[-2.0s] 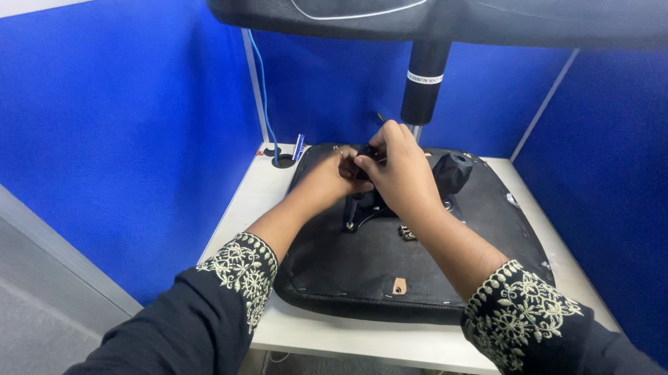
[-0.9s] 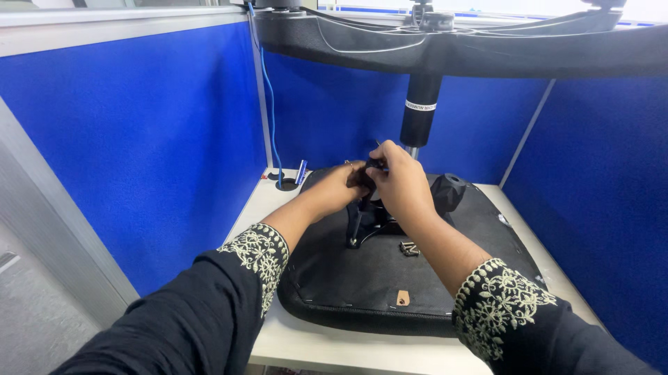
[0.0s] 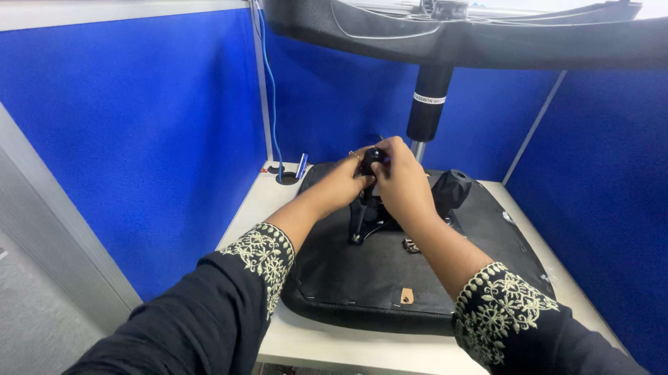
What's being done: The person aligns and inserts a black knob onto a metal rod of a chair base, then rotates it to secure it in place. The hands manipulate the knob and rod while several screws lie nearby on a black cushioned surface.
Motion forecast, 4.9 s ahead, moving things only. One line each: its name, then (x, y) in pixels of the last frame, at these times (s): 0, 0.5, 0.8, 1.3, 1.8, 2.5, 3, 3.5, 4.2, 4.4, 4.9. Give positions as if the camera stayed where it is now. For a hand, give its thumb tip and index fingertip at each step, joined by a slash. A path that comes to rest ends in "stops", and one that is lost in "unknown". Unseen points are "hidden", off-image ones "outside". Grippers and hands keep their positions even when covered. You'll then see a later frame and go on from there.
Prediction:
black-handled screwdriver: (368, 179) (370, 176) (373, 177) (377, 184) (382, 184) (380, 179) (377, 177) (375, 178) stops
left hand: (373, 179)/(380, 151) (377, 173)/(375, 153) (380, 177)/(381, 156) (385, 188)/(389, 174) (392, 192)/(386, 171) (379, 184)/(379, 153) (380, 183)/(374, 165) (378, 184)/(376, 162) (380, 184)/(373, 162) (380, 182)/(371, 160) (382, 183)/(363, 163)
right hand: (374, 165)/(382, 152) (369, 158)/(381, 145) (370, 155)/(380, 140) (380, 168)/(387, 150) (378, 174)/(387, 159) (388, 164)/(393, 146) (374, 161)/(387, 144) (372, 163)/(386, 148) (372, 161)/(385, 146) (374, 160)/(386, 147) (365, 160)/(372, 138)

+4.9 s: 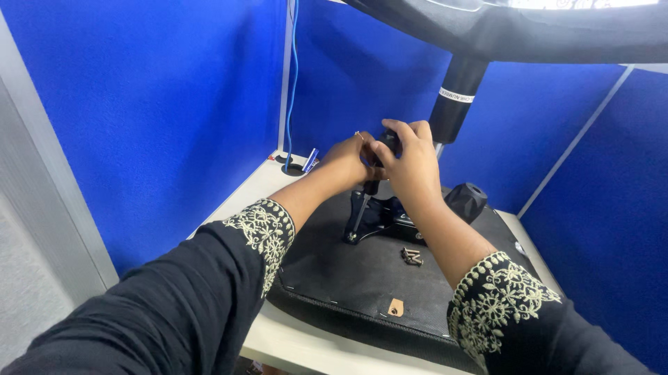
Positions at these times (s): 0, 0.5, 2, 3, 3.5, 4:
black-handled screwdriver: (377, 168) (376, 167) (379, 166) (381, 168) (384, 165) (388, 176)
metal screw: (352, 236) (352, 237) (350, 227) (349, 226) (352, 221) (356, 224)
left hand: (387, 177)/(371, 154) (390, 178)/(371, 151) (388, 175)/(393, 150) (379, 186)/(390, 160) (382, 184)/(390, 171) (384, 190)/(388, 179)
right hand: (374, 145)/(386, 124) (374, 146)/(382, 123) (378, 151)/(392, 134) (378, 152)/(391, 139) (380, 150)/(394, 129) (377, 163)/(400, 154)

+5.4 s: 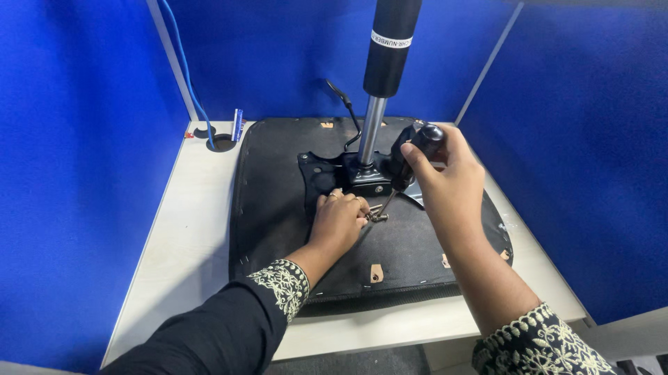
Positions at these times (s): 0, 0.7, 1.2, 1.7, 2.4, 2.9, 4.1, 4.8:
black-handled screwdriver: (411, 165) (379, 190) (348, 198) (343, 210) (337, 204) (327, 190) (310, 91) (308, 88)
left hand: (367, 221)/(368, 213) (315, 214)/(314, 212) (322, 211)/(336, 191) (328, 204)/(345, 181) (332, 216)/(350, 190) (314, 204)/(335, 175) (295, 99)/(307, 79) (307, 97)/(311, 80)
right hand: (406, 147)/(423, 133) (369, 177)/(389, 158) (339, 184)/(360, 171) (329, 204)/(349, 184) (324, 204)/(339, 178) (315, 191)/(329, 167) (302, 83)/(315, 60) (302, 80)/(306, 58)

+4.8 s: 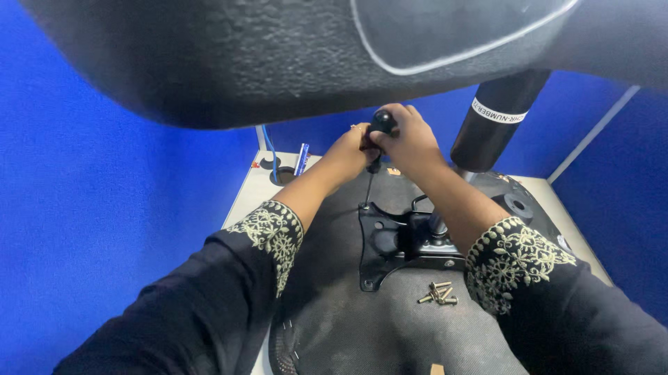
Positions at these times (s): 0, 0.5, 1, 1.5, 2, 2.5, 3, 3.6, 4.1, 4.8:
left hand: (376, 153)/(383, 134) (366, 134)/(367, 135) (385, 153)/(367, 135) (386, 139)/(394, 114) (383, 136)/(373, 126) (395, 145)/(377, 130) (381, 143)/(386, 134) (380, 146)/(372, 132) (379, 151)/(381, 130) (383, 147)/(368, 138)
right hand: (373, 137)/(382, 112) (376, 139)/(371, 109) (369, 129)/(375, 112) (379, 127)/(383, 100) (374, 126)/(375, 100) (366, 128)/(367, 106) (382, 125)/(382, 103) (370, 130)/(376, 98) (375, 131)/(373, 103) (369, 134)/(384, 101)

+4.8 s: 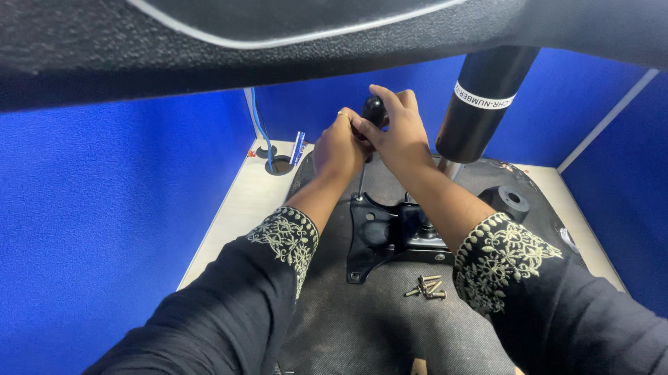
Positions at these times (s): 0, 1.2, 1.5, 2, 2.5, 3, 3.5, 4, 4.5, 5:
left hand: (373, 137)/(358, 128) (375, 146)/(364, 128) (374, 147)/(365, 130) (372, 136)/(373, 106) (377, 135)/(369, 116) (373, 136)/(376, 102) (375, 136)/(368, 110) (383, 144)/(366, 125) (374, 139)/(373, 115) (379, 140)/(362, 123)
right hand: (356, 123)/(373, 88) (356, 121)/(364, 93) (356, 124)/(369, 103) (357, 126)/(368, 96) (357, 121)/(367, 93) (369, 119)/(373, 96) (369, 119)/(367, 91) (366, 120)/(381, 99) (373, 121)/(372, 98) (364, 124)/(387, 98)

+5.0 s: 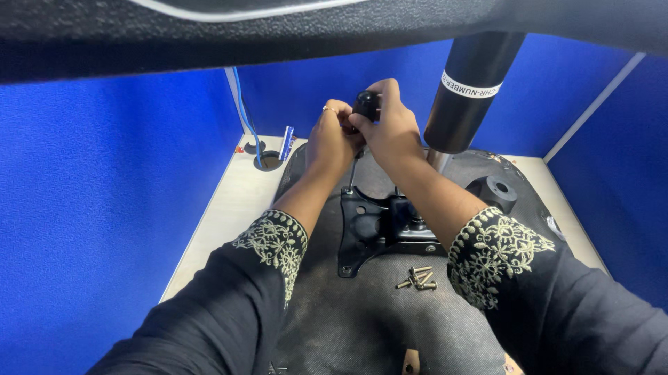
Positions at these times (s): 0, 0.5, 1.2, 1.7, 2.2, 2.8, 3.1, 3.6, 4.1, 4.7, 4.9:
black-handled screwdriver: (361, 127) (357, 126) (357, 127) (353, 126) (355, 126) (355, 126) (353, 127) (351, 133) (352, 135) (353, 145) (353, 150)
metal screw: (350, 192) (348, 191) (349, 191) (349, 191) (349, 190) (348, 190) (346, 191) (344, 194) (343, 197) (343, 204) (343, 208)
left hand: (367, 132)/(349, 114) (362, 128)/(364, 91) (364, 131)/(350, 116) (356, 136)/(355, 106) (354, 134)/(346, 115) (361, 130)/(363, 95) (357, 132)/(353, 106) (364, 136)/(366, 110) (361, 134)/(361, 106) (366, 141)/(370, 124) (365, 143)/(368, 126)
right hand: (351, 116)/(373, 88) (362, 117)/(364, 76) (348, 122)/(372, 93) (356, 120)/(355, 81) (340, 122)/(363, 94) (351, 119)/(366, 91) (351, 118)/(358, 87) (345, 125)/(352, 85) (350, 122)/(357, 92) (354, 132)/(354, 112) (356, 137)/(356, 117)

